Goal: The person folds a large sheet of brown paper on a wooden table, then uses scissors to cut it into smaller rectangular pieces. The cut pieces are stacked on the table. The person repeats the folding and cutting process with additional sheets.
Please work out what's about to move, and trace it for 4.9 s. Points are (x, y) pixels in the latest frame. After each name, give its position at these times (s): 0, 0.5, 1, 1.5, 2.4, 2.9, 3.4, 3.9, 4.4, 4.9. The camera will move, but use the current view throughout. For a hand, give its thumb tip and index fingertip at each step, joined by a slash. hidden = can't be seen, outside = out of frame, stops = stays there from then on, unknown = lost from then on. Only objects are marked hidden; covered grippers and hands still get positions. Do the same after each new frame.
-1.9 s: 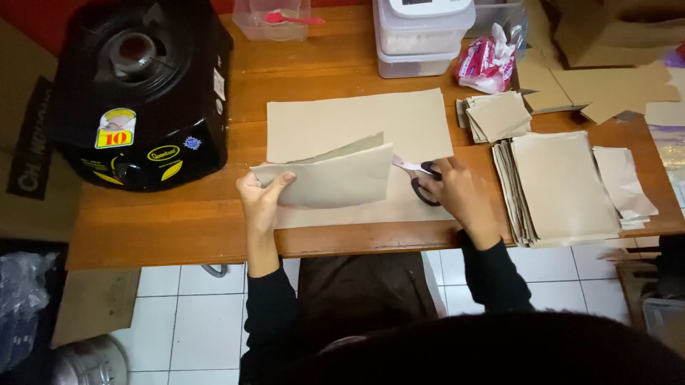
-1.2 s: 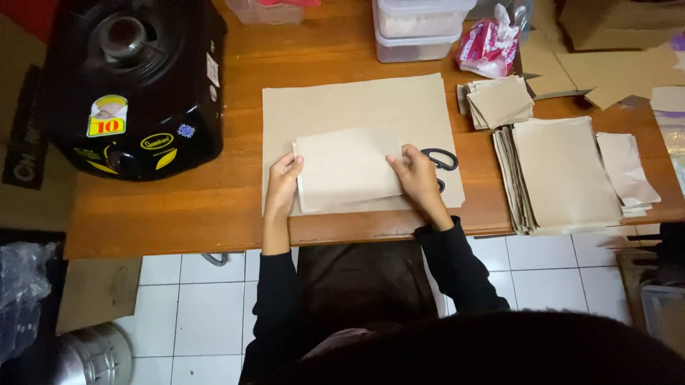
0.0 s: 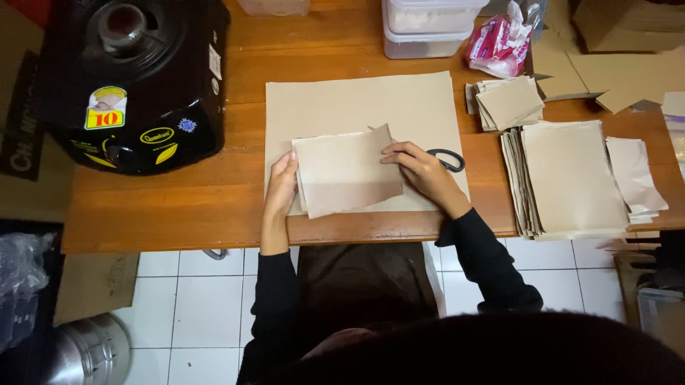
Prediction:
black-handled scissors: (439, 159) (439, 159) (439, 159) (439, 159) (439, 159) (470, 165) (486, 168) (500, 184) stops
bunch of small brown paper pieces: (347, 171) (341, 158) (347, 185) (352, 167) (583, 169) (587, 177) stops
large brown paper sheet: (362, 118) (362, 118) (362, 118) (362, 118) (362, 118) (362, 118) (362, 118) (362, 118) (406, 121) (408, 128)
left hand: (294, 151)/(303, 146) (295, 156)/(292, 144) (312, 166)/(311, 164) (306, 155)/(307, 157) (534, 201)/(535, 177) (377, 164)/(376, 146) (324, 171)/(315, 151) (297, 151)/(275, 133) (299, 156)/(280, 137) (312, 154)/(296, 134)
right hand: (397, 159)/(385, 162) (399, 157)/(408, 125) (384, 178)/(394, 167) (389, 187)/(397, 175) (591, 206)/(633, 215) (453, 173)/(466, 154) (483, 182)/(490, 178) (453, 154)/(471, 149) (453, 156)/(469, 147) (452, 157)/(460, 148)

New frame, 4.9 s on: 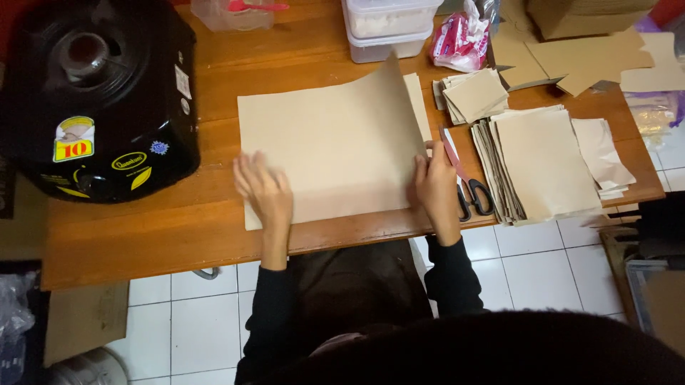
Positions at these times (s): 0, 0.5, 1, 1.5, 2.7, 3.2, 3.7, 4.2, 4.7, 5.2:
large brown paper sheet: (337, 148) (342, 153) (334, 142) (327, 102) (268, 83) (326, 97) (332, 126) (338, 133) (329, 144) (334, 170)
left hand: (281, 170)/(262, 152) (348, 199)/(365, 176) (304, 197)/(312, 198) (230, 148)/(198, 136) (197, 135)/(197, 127) (216, 154)/(185, 140) (239, 160)/(225, 154) (226, 165)/(214, 162) (217, 157)/(210, 157) (307, 218)/(314, 217)
right hand: (418, 159)/(425, 149) (429, 154)/(427, 139) (386, 165)/(390, 138) (423, 128)/(438, 118) (393, 158)/(402, 146) (443, 123)/(456, 110) (437, 126)/(451, 122) (445, 136)/(454, 133) (418, 127)/(432, 128) (404, 189)/(397, 154)

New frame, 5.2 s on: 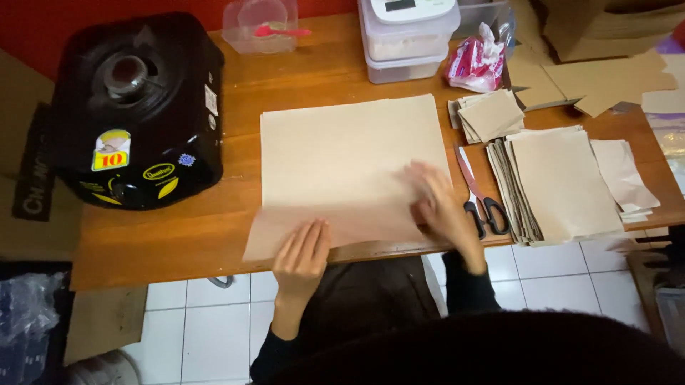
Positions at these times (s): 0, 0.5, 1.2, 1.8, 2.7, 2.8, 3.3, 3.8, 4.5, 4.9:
large brown paper sheet: (348, 182) (356, 180) (363, 166) (362, 163) (362, 163) (361, 163) (361, 163) (362, 166) (366, 170) (366, 169)
left hand: (320, 227)/(327, 226) (328, 240)/(320, 222) (306, 177)/(297, 187) (308, 180)/(294, 185) (349, 175)/(345, 151) (350, 175)/(346, 151) (347, 175)/(345, 148) (345, 176)/(345, 150) (332, 176)/(328, 154) (325, 175)/(308, 155)
right hand: (417, 203)/(410, 168) (428, 217)/(424, 211) (421, 166)/(432, 164) (415, 161)/(428, 151) (414, 160)/(421, 146) (415, 160)/(422, 146) (415, 159)/(422, 145) (378, 150)/(363, 168) (431, 146)/(415, 167) (426, 166)/(441, 165)

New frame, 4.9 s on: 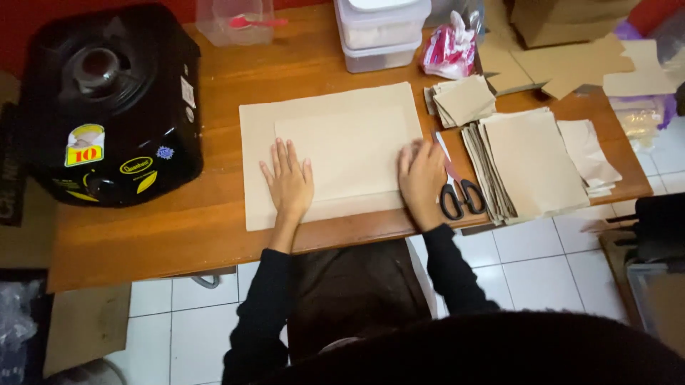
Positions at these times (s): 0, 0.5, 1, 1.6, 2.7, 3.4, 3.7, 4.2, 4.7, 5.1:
black-handled scissors: (453, 179) (453, 179) (453, 179) (453, 179) (447, 201) (394, 238) (390, 223) (392, 207) (384, 205) (382, 208)
large brown paper sheet: (348, 155) (345, 153) (346, 149) (342, 159) (296, 140) (284, 138) (289, 135) (280, 117) (276, 115) (274, 118)
left hand: (307, 162)/(290, 144) (349, 187)/(354, 160) (343, 178)/(339, 153) (325, 165)/(309, 146) (290, 149)/(283, 138) (279, 146)/(284, 141) (285, 147)/(279, 137) (288, 124)/(279, 117) stops
right hand: (405, 149)/(419, 148) (399, 167)/(425, 162) (359, 181)/(371, 173) (382, 136)/(384, 132) (450, 225)/(465, 220) (412, 265)/(387, 262) (406, 243)/(380, 246) (412, 229)/(390, 236) (391, 234)/(387, 231) (380, 236)/(392, 234)

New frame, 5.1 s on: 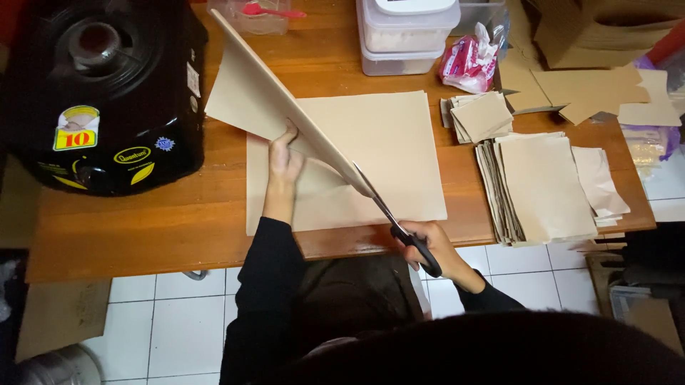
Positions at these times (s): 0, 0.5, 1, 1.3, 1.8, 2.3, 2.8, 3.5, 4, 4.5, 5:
black-handled scissors: (394, 222) (393, 223) (395, 217) (396, 213) (396, 211) (393, 210) (395, 210) (395, 206) (406, 198) (453, 210) (454, 213)
large brown paper sheet: (285, 115) (285, 117) (288, 120) (288, 120) (295, 119) (296, 120) (299, 122) (305, 131) (323, 136) (356, 169) (356, 180)
left hand: (297, 122)/(291, 114) (300, 125)/(294, 114) (301, 130)/(293, 117) (299, 127)/(290, 114) (301, 125)/(289, 113) (298, 124)/(289, 115) (299, 127)/(290, 117) (308, 130)/(298, 119) (289, 116)/(240, 107) (298, 117)/(282, 107) (307, 153)/(309, 105)
right hand: (395, 255)/(404, 252) (393, 255)/(407, 257) (399, 252)/(413, 249) (398, 250)/(415, 248) (397, 244)/(411, 242) (392, 245)/(410, 244) (395, 244)/(409, 243) (393, 244)/(411, 238) (404, 229)/(421, 229) (438, 236)/(467, 234) (441, 242)/(473, 236)

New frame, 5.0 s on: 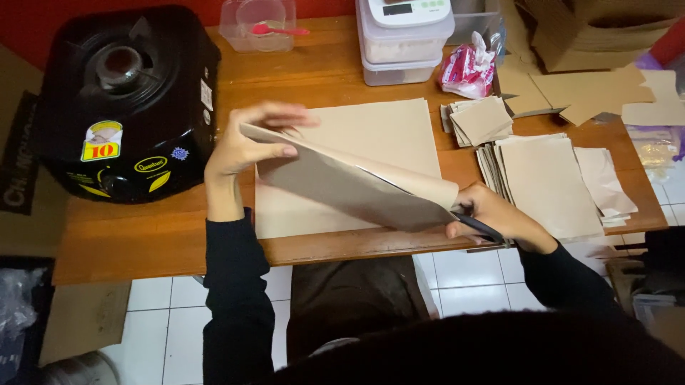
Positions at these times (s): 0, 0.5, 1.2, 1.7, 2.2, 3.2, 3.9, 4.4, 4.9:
black-handled scissors: (445, 210) (444, 209) (443, 211) (440, 204) (429, 186) (431, 194) (404, 208) stops
large brown paper sheet: (351, 180) (349, 186) (350, 185) (353, 183) (361, 187) (360, 193) (354, 200) stops
left hand: (304, 156)/(305, 111) (296, 159)/(297, 151) (303, 156)/(304, 150) (300, 157)/(299, 152) (294, 157)/(294, 151) (289, 157)/(290, 155) (298, 162)/(299, 158) (308, 169)/(308, 163) (310, 173)/(311, 167)
right hand: (437, 239)/(468, 233) (445, 242)/(468, 234) (438, 241)/(468, 233) (452, 247)/(476, 234) (457, 246)/(440, 223) (461, 235)/(447, 245) (416, 243)/(393, 210) (417, 236)/(395, 206) (422, 236)/(400, 211)

